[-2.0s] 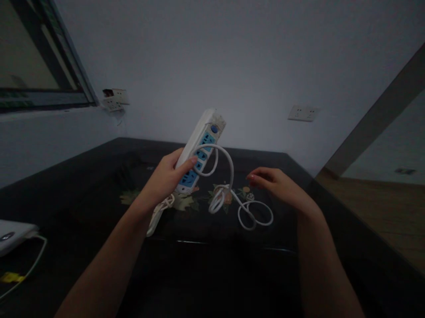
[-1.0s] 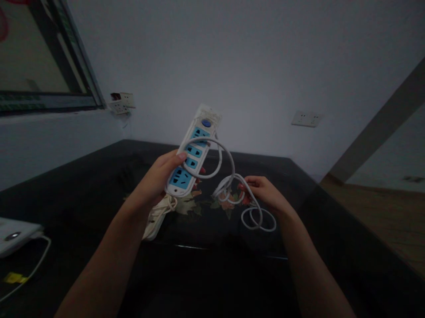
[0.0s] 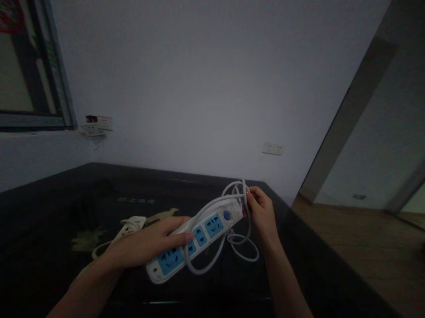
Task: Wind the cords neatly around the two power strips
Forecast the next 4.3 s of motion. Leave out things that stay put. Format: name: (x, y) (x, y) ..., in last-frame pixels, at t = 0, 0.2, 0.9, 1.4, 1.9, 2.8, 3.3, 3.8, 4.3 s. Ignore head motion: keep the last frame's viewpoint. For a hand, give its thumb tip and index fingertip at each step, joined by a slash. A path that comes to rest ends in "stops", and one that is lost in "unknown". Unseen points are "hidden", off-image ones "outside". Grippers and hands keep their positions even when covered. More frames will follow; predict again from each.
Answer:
white power strip with blue sockets and cord: (197, 238) (198, 236) (197, 230) (196, 228) (196, 240) (202, 231) (201, 226) (201, 237) (207, 239)
left hand: (193, 234)/(202, 228) (197, 233)/(200, 238) (194, 230)/(197, 230) (192, 225)/(199, 227) (190, 241)/(201, 233) (192, 246)/(201, 225) (188, 238)/(200, 225) (187, 246)/(204, 234) (190, 250)/(206, 244)
right hand: (244, 189)/(243, 194) (240, 190)/(236, 193) (237, 193)/(229, 187) (248, 190)/(236, 187) (243, 193)/(232, 190) (258, 200)/(251, 191) (238, 208)/(245, 186) (241, 226)/(234, 189) (244, 225)/(236, 183)

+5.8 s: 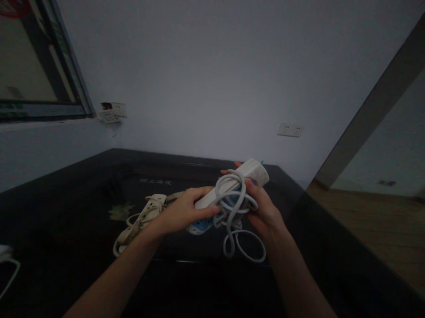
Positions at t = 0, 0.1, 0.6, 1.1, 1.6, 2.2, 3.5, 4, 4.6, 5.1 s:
white power strip with blue sockets and cord: (228, 195) (226, 195) (202, 171) (201, 169) (204, 176) (201, 174) (195, 173) (212, 184) (208, 180) (208, 176)
left hand: (222, 209)/(225, 201) (222, 209)/(224, 202) (197, 175)/(207, 175) (196, 172)/(206, 169) (200, 173)/(209, 174) (195, 171)/(207, 172) (173, 170)/(204, 176) (208, 187)/(213, 181) (208, 181)/(211, 175) (203, 181)/(208, 167)
right hand: (243, 178)/(235, 162) (242, 179)/(233, 164) (258, 168)/(244, 162) (223, 227)/(233, 231) (223, 246)/(212, 231) (219, 248)/(214, 235) (250, 195)/(248, 195) (256, 177)/(261, 167) (250, 185)/(246, 174) (228, 200)/(227, 197)

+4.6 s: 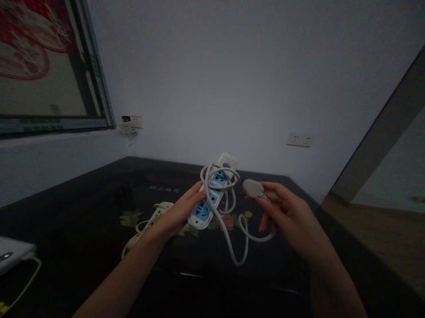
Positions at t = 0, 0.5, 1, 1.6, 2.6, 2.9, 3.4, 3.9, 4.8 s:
white power strip with blue sockets and cord: (214, 191) (214, 186) (224, 190) (210, 183) (220, 190) (206, 180) (213, 189) stops
left hand: (213, 192)/(217, 185) (209, 193)/(215, 178) (217, 202)/(218, 182) (204, 189)/(218, 185) (209, 206)/(220, 190) (198, 186)/(216, 184) (201, 184)/(219, 189) (206, 185)/(224, 193) (207, 189)/(220, 193)
right hand: (255, 198)/(251, 187) (234, 212)/(232, 209) (231, 207)/(232, 207) (230, 200)/(239, 194) (226, 202)/(232, 193) (239, 199)/(230, 190) (235, 218)/(240, 200) (240, 220)/(235, 200) (254, 201)/(259, 183)

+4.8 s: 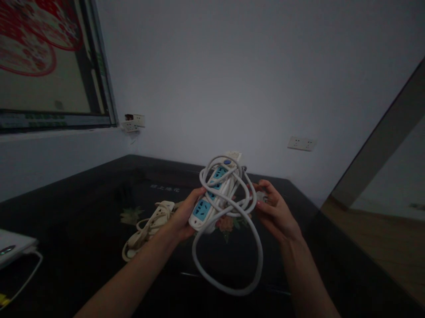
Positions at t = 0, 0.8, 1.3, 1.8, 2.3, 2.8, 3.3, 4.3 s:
white power strip with blue sockets and cord: (216, 192) (227, 205) (209, 188) (217, 200) (237, 236) (237, 242) (234, 237) (229, 241)
left hand: (209, 189)/(222, 194) (217, 205)/(235, 205) (196, 191)/(221, 196) (204, 203)/(224, 196) (233, 235)/(242, 231) (238, 241)/(241, 238) (238, 242)/(236, 223) (233, 225)/(227, 237)
right hand: (256, 202)/(261, 185) (264, 195)/(261, 194) (299, 210)/(297, 209) unknown

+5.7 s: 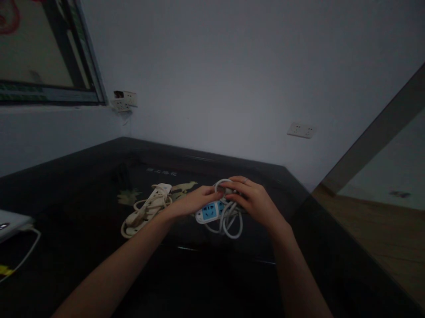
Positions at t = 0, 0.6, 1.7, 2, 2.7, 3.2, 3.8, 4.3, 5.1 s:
white power strip with blue sockets and cord: (220, 208) (221, 205) (215, 195) (218, 194) (222, 199) (219, 195) (221, 180) (227, 189) (236, 215)
left hand: (225, 194)/(227, 200) (226, 198)/(231, 199) (213, 189)/(207, 192) (216, 192)/(211, 191) (217, 203)/(211, 198) unknown
right hand: (229, 194)/(218, 186) (235, 183)/(230, 182) (297, 176)/(316, 165) (241, 189)/(236, 182) (250, 189)/(247, 189) (238, 201)/(228, 197) (215, 220)/(211, 220) (292, 171)/(304, 177) (299, 173)/(282, 177)

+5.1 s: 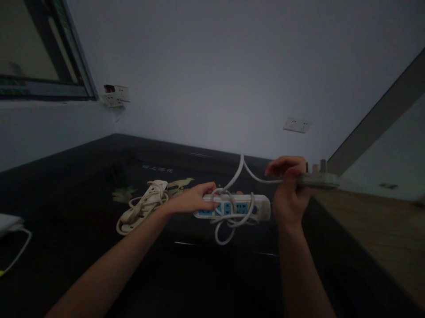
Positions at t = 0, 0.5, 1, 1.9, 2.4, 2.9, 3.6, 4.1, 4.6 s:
white power strip with blue sockets and cord: (232, 208) (223, 207) (223, 211) (221, 203) (230, 206) (208, 164) (210, 165) (211, 167) (196, 158)
left hand: (218, 206)/(216, 199) (212, 199)/(212, 197) (216, 201)/(216, 201) (214, 193)/(214, 194) (215, 199)/(218, 192) (200, 165)/(196, 166) (201, 166)/(197, 167) (201, 167)/(198, 169) (185, 161)/(191, 162)
right hand: (294, 164)/(277, 169) (238, 188)/(241, 185) (235, 187)/(238, 175) (241, 177)/(239, 173) (242, 182)/(242, 172) (257, 195)/(255, 195) (250, 204)/(243, 201) (243, 213)/(234, 204) (232, 222)/(221, 217)

